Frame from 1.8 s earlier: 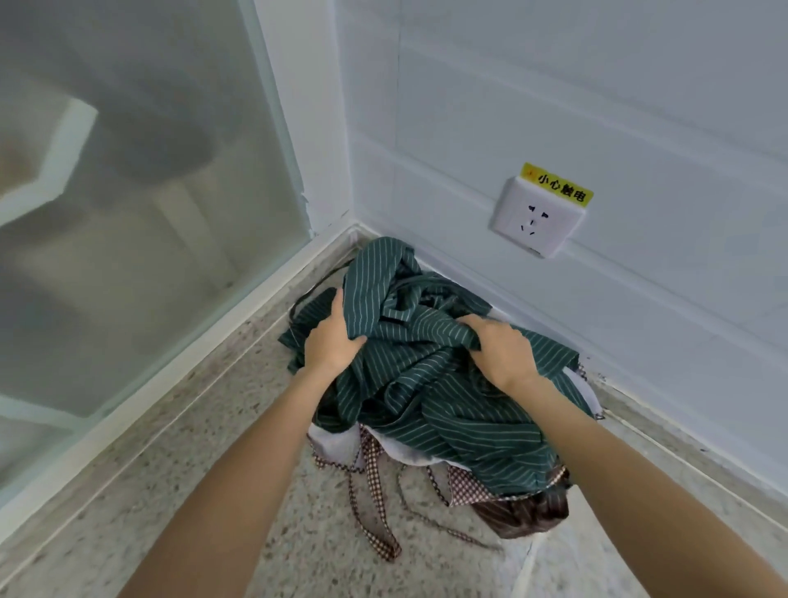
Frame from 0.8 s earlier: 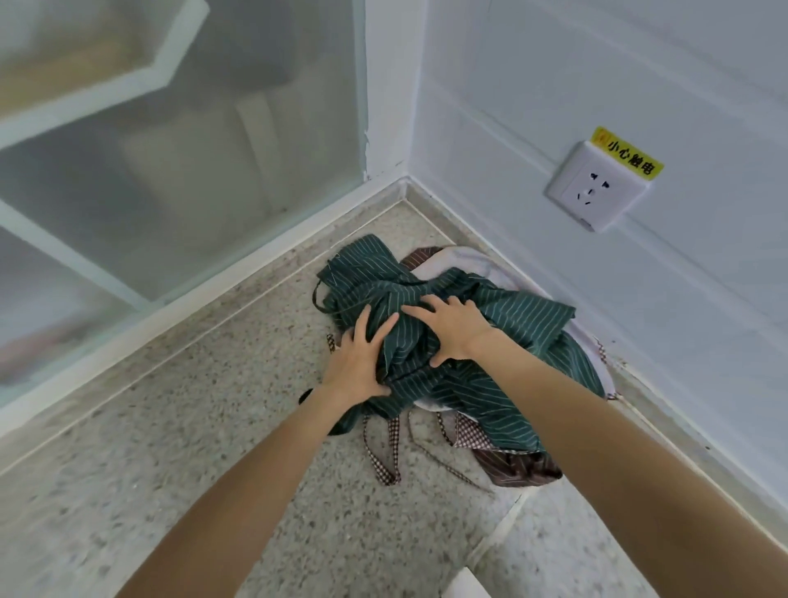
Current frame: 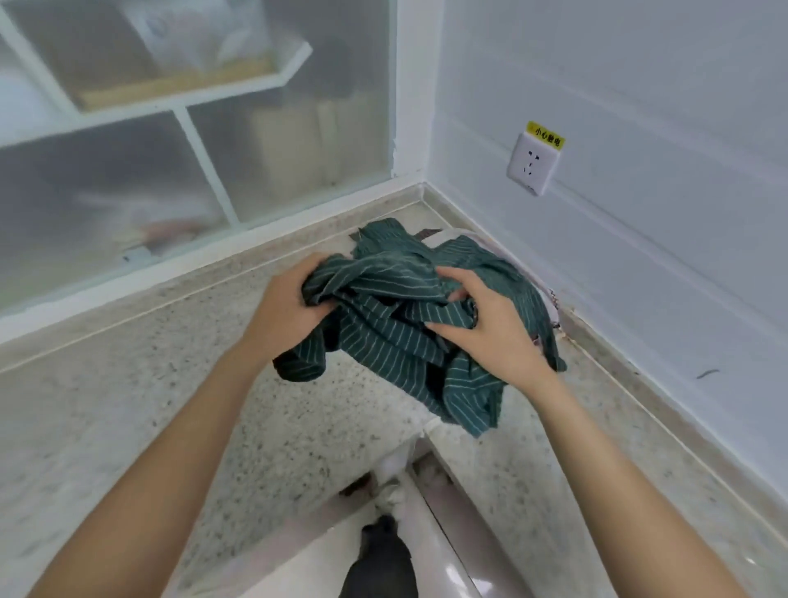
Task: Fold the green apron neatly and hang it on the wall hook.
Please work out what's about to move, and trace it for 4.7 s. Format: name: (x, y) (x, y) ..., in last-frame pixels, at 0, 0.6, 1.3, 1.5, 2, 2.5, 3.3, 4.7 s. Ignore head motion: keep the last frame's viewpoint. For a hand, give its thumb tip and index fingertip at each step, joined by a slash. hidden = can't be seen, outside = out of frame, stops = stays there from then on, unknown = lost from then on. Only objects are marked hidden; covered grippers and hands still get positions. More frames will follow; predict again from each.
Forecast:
green striped apron: (394, 321) outside outside outside outside outside (41, 480) (45, 481)
left hand: (346, 296)/(350, 259) outside outside outside outside outside outside (124, 475)/(131, 415)
right hand: (426, 323)/(435, 268) outside outside outside (91, 457)/(119, 450) (69, 317)/(68, 313) (90, 396)/(111, 367) (214, 359)/(236, 340)

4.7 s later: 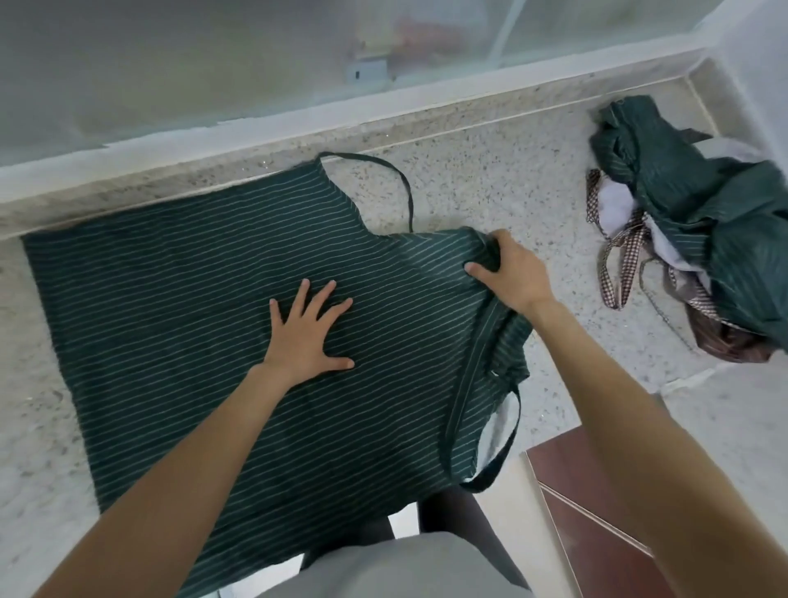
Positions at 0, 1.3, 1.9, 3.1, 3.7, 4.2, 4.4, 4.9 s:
green striped apron: (289, 358) (383, 342) (399, 346) (348, 366) (300, 380) (299, 412) (302, 413) (340, 462)
left hand: (355, 363)/(350, 296) (522, 317)/(506, 272) (530, 337)/(510, 271) (400, 431)/(395, 414) (330, 486)/(308, 436) (388, 555)/(342, 501) (366, 531)/(349, 506) outside
right hand: (470, 259)/(488, 238) (552, 320)/(542, 307) (626, 304)/(629, 305) (471, 450)/(458, 448) (406, 508)/(388, 436) (410, 509)/(401, 497) (426, 511)/(399, 501) (510, 529)/(493, 528)

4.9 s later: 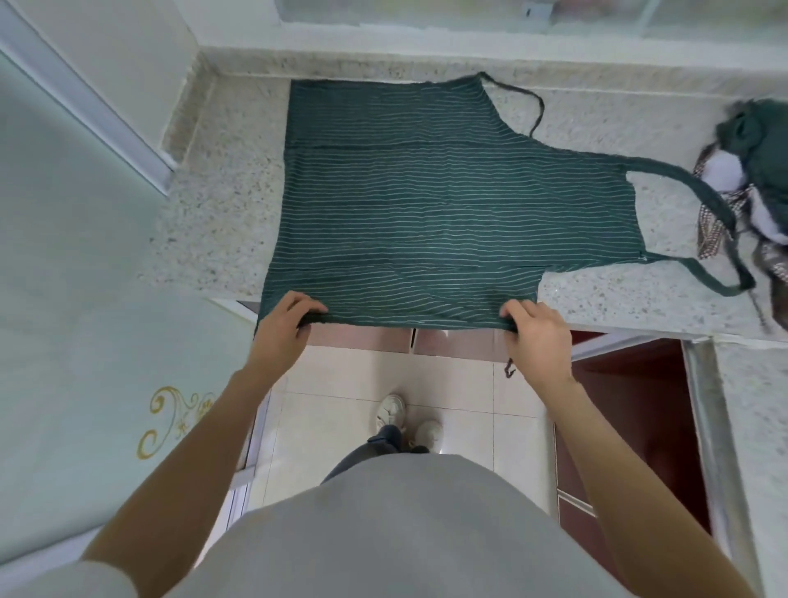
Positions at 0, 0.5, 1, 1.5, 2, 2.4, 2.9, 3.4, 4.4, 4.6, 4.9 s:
green striped apron: (425, 210) (428, 220) (412, 164) (406, 178) (400, 172) (396, 159) (402, 158) (412, 163) (439, 161) (440, 161) (423, 171)
left hand: (302, 325)/(321, 311) (288, 277)/(292, 273) (273, 77)/(274, 76) (299, 106)/(302, 113) (298, 113)/(296, 119) (329, 110)/(335, 102) (458, 200)/(462, 158) (445, 207)/(451, 168) (520, 228)/(515, 185) (489, 209)/(481, 191) (411, 250)/(397, 222)
right hand: (523, 336)/(509, 320) (535, 295)/(536, 295) (519, 48)/(521, 49) (466, 90)/(471, 94) (462, 99)/(474, 105) (457, 103)/(467, 93) (534, 201)/(556, 190) (573, 129)/(575, 134) (606, 185)/(611, 179) (553, 202)/(551, 193) (453, 249)/(443, 229)

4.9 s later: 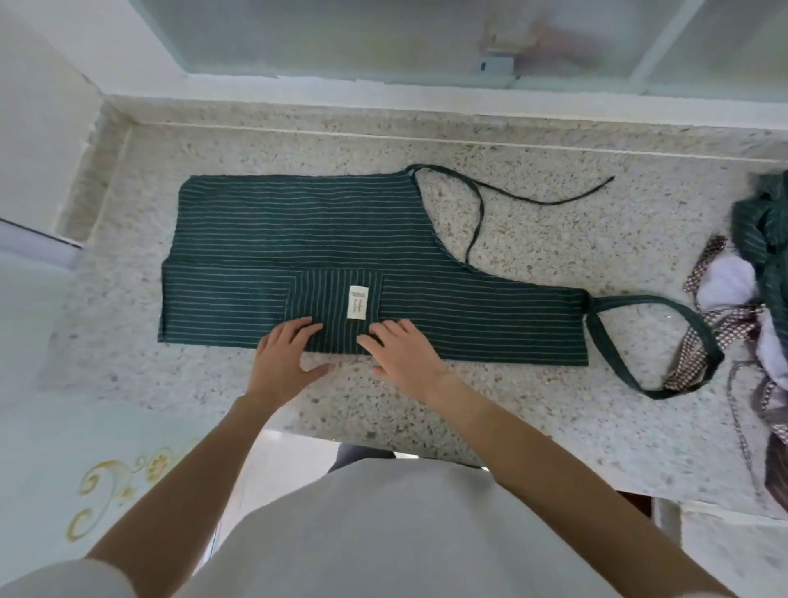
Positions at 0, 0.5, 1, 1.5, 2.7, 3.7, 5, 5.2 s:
green striped apron: (345, 271) (328, 278) (339, 240) (342, 243) (334, 242) (344, 248) (342, 252) (326, 251)
left hand: (330, 365)/(317, 325) (251, 325)/(255, 323) (245, 206)/(247, 208) (246, 213)/(248, 214) (383, 263)/(380, 231) (414, 268)/(408, 234) (192, 270)/(167, 262) (159, 240)/(152, 238)
right hand: (376, 368)/(367, 340) (373, 319)/(385, 326) (391, 190)/(395, 191) (393, 201)/(399, 200) (522, 231)/(541, 225) (416, 263)/(433, 240) (344, 313)/(340, 297) (321, 324)/(331, 291)

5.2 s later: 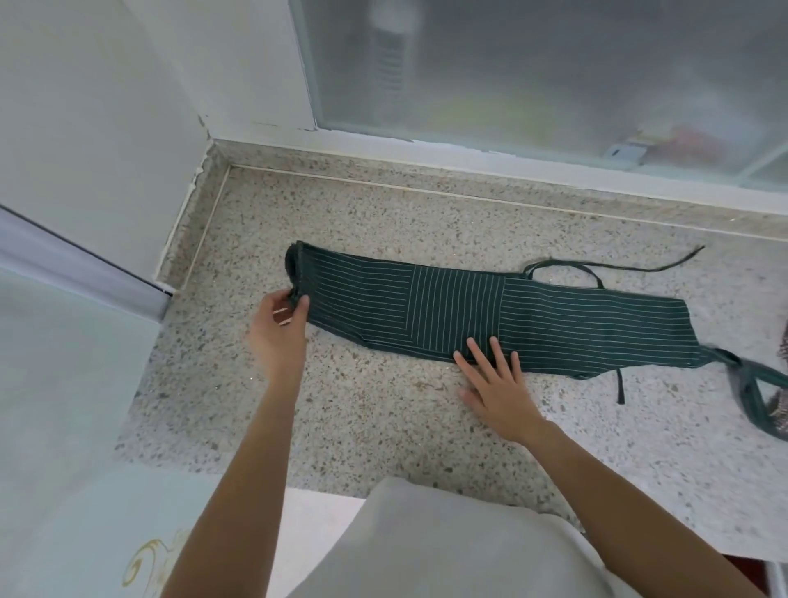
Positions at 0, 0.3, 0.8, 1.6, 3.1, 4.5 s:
green striped apron: (480, 314) (526, 311) (551, 319) (577, 328) (584, 342) (615, 335)
left hand: (302, 297)/(291, 293) (484, 290)/(481, 277) (524, 352)/(530, 318) (470, 355)/(467, 324) (520, 337)/(522, 297) (604, 288)/(600, 279)
right hand: (462, 387)/(458, 351) (500, 366)/(490, 349) (573, 325)/(580, 309) (651, 341)/(665, 319) (638, 365)/(654, 350) (621, 390)/(622, 394)

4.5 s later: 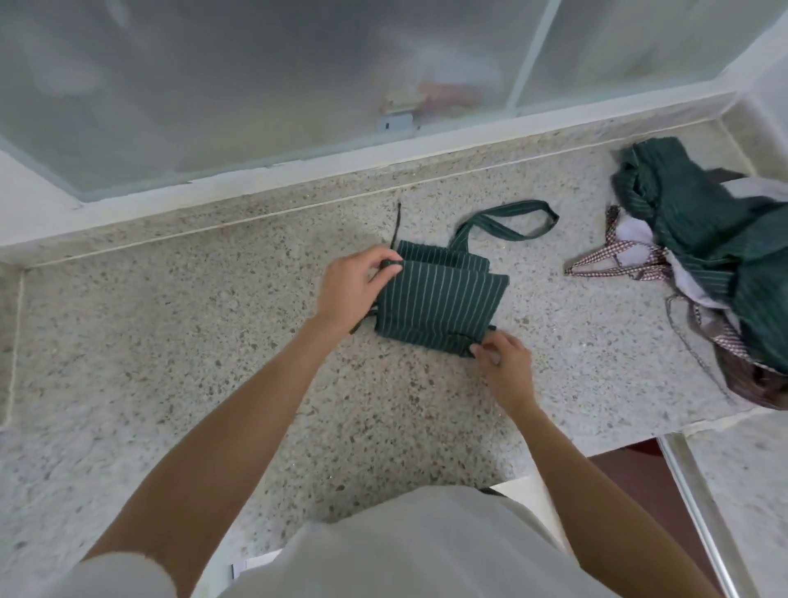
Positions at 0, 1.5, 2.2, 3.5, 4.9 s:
green striped apron: (437, 302) (441, 288) (435, 277) (400, 334) (435, 289)
left hand: (397, 267)/(396, 258) (401, 346)/(407, 281) (396, 248)/(387, 239) (399, 350)/(384, 310) (381, 317)/(386, 320)
right hand: (474, 345)/(478, 347) (473, 333)/(470, 315) (474, 278)/(477, 282) (415, 348)/(412, 320) (442, 299)/(443, 300)

